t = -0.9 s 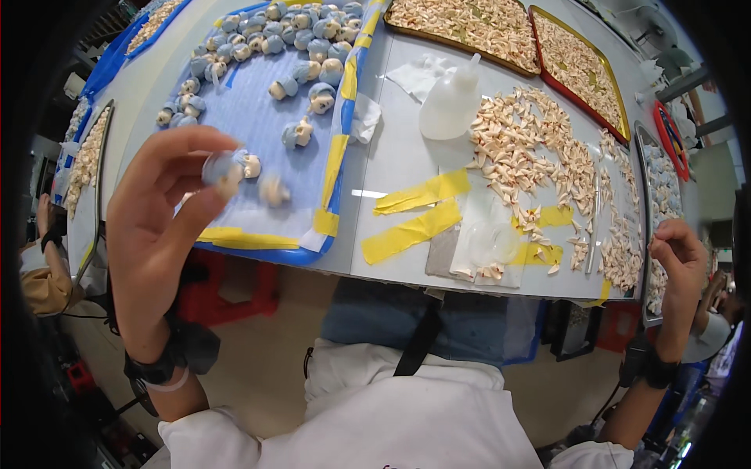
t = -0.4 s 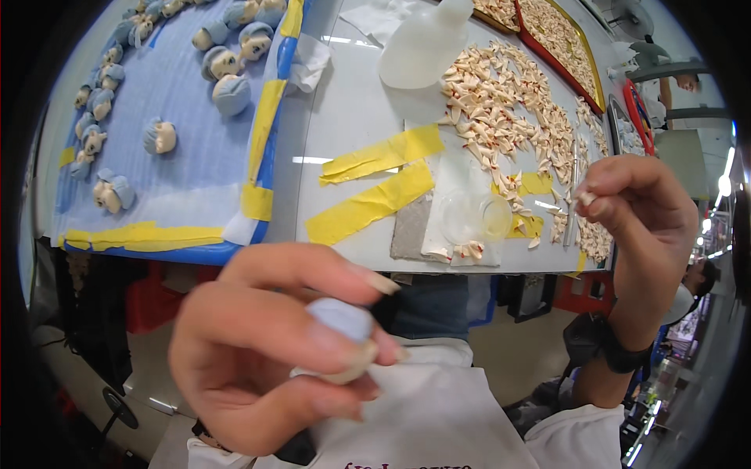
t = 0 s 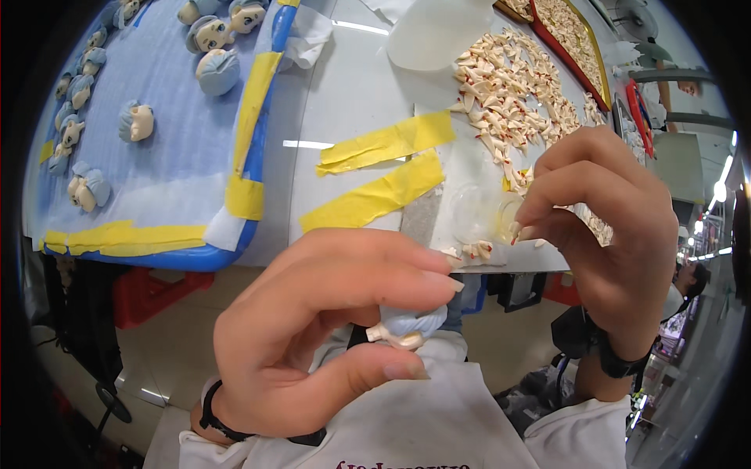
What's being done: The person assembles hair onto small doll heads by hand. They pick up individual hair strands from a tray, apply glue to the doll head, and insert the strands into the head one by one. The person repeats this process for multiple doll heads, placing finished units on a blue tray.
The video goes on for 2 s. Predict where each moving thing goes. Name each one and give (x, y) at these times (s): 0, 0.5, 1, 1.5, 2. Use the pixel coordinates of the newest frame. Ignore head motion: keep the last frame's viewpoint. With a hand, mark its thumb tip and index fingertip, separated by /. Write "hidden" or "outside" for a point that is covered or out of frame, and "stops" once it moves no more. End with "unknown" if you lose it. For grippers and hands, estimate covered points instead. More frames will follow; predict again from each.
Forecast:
blue-haired doll head: (411, 324) (442, 308) (476, 365) (475, 354) (387, 313)
small cream pointed hair piece: (515, 232) (520, 215) (501, 357) (500, 349) (409, 322)
left hand: (414, 375)/(408, 290) (468, 377)/(446, 255) (474, 370)/(490, 329) (472, 360)/(475, 306) (426, 368)/(383, 273)
right hand: (543, 220)/(555, 203) (540, 214)/(560, 211) (500, 333)/(532, 355) (567, 279)/(598, 279) (559, 124)/(547, 98)

